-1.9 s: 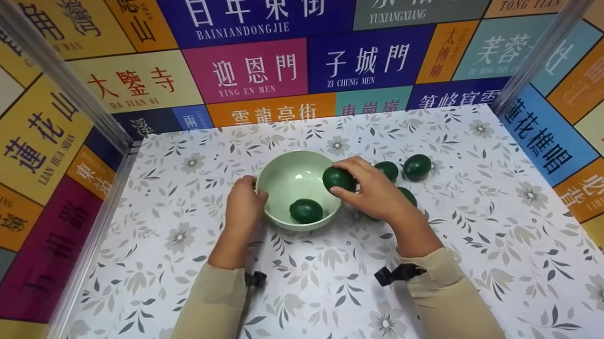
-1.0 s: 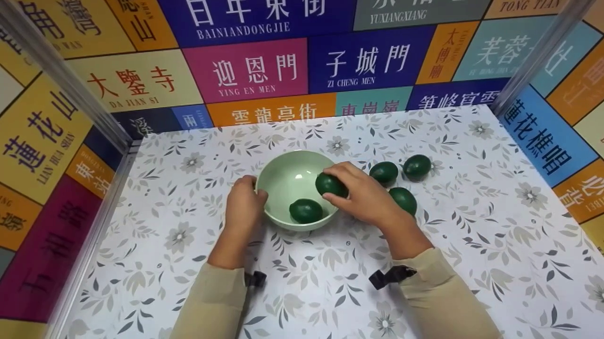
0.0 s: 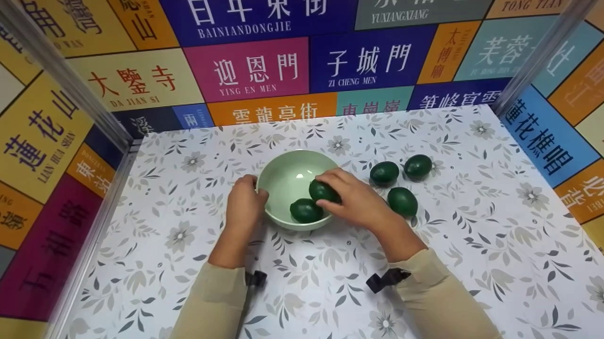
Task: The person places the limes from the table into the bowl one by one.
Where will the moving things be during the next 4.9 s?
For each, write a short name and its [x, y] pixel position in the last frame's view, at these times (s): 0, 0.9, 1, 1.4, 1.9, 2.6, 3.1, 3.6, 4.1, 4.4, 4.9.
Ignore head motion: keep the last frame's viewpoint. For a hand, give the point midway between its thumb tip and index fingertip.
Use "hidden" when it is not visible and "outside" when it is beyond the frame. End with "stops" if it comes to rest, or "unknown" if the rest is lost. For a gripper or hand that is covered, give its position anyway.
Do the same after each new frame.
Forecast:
green lime: [325, 192] [321, 198] [321, 198] [319, 199] [318, 201] [313, 207] [314, 205] [318, 204] stops
right hand: [322, 187] [319, 193] [318, 194] [317, 194] [314, 195] [315, 198] [318, 196] [318, 196] [322, 192] [325, 190] [339, 183]

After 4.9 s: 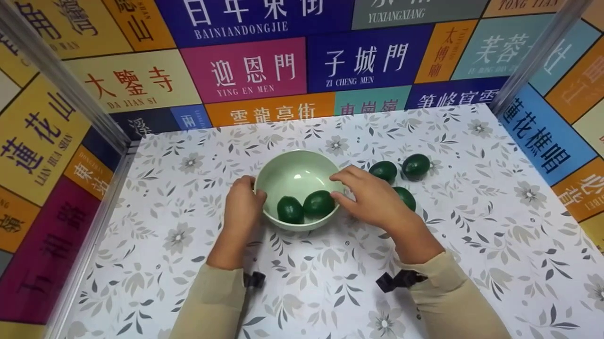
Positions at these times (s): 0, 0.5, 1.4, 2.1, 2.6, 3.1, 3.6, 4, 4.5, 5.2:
right hand: [337, 183] [346, 175] [356, 168] [365, 165] [370, 165] [380, 166] [389, 171] [391, 176] [392, 178] [394, 180]

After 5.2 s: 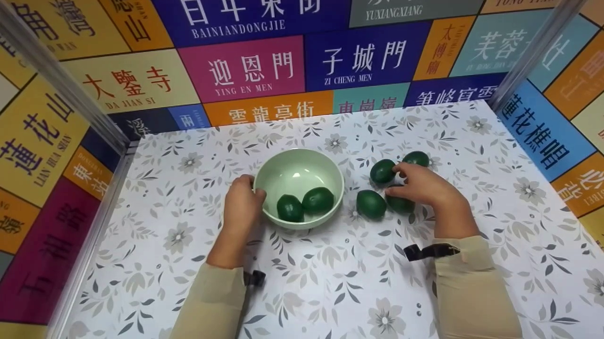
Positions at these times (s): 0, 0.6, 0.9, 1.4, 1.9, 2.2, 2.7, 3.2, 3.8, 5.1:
green lime: [400, 199] [400, 199] [400, 199] [399, 198] [400, 197] [400, 198] [401, 197] [401, 194] [397, 189] [383, 177]
right hand: [393, 177] [393, 181] [393, 186] [393, 190] [394, 192] [395, 191] [396, 190] [395, 186] [393, 183] [379, 169]

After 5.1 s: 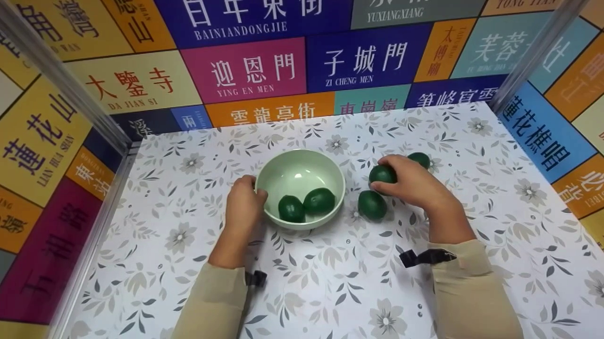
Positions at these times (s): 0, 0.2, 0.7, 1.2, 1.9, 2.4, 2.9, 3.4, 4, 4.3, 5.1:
green lime: [384, 178] [382, 176] [377, 173] [369, 171] [352, 172] [345, 176] [340, 176] [334, 178] [325, 182] stops
right hand: [380, 170] [379, 168] [374, 165] [366, 163] [350, 166] [342, 171] [338, 171] [332, 173] [323, 179] stops

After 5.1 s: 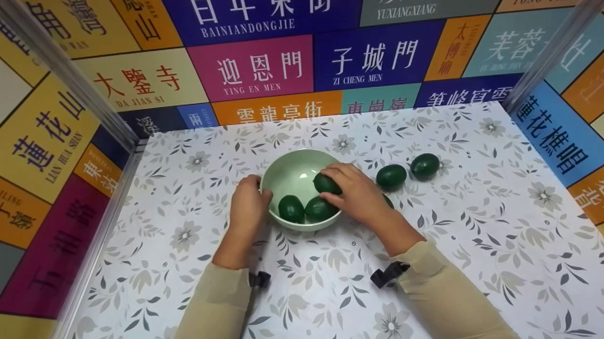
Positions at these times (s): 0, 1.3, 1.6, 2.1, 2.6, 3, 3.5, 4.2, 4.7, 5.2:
green lime: [328, 185] [324, 202] stops
right hand: [326, 179] [321, 195] [322, 201] [322, 200] [325, 199] [325, 198] [326, 197] [327, 195] [329, 190] [337, 181]

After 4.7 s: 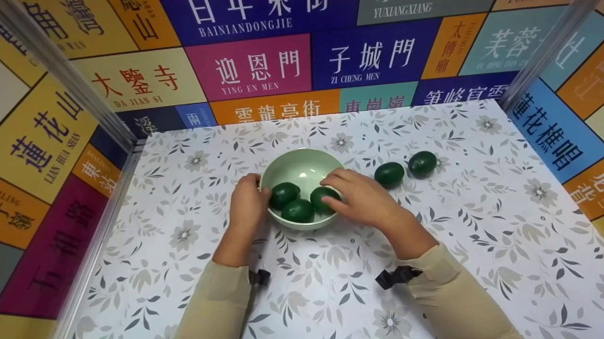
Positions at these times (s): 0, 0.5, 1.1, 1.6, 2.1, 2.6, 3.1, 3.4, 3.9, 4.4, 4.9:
right hand: [328, 188] [335, 179] [345, 174] [352, 171] [357, 171] [360, 173] [363, 177] [366, 179] [368, 183] [369, 186] [368, 190]

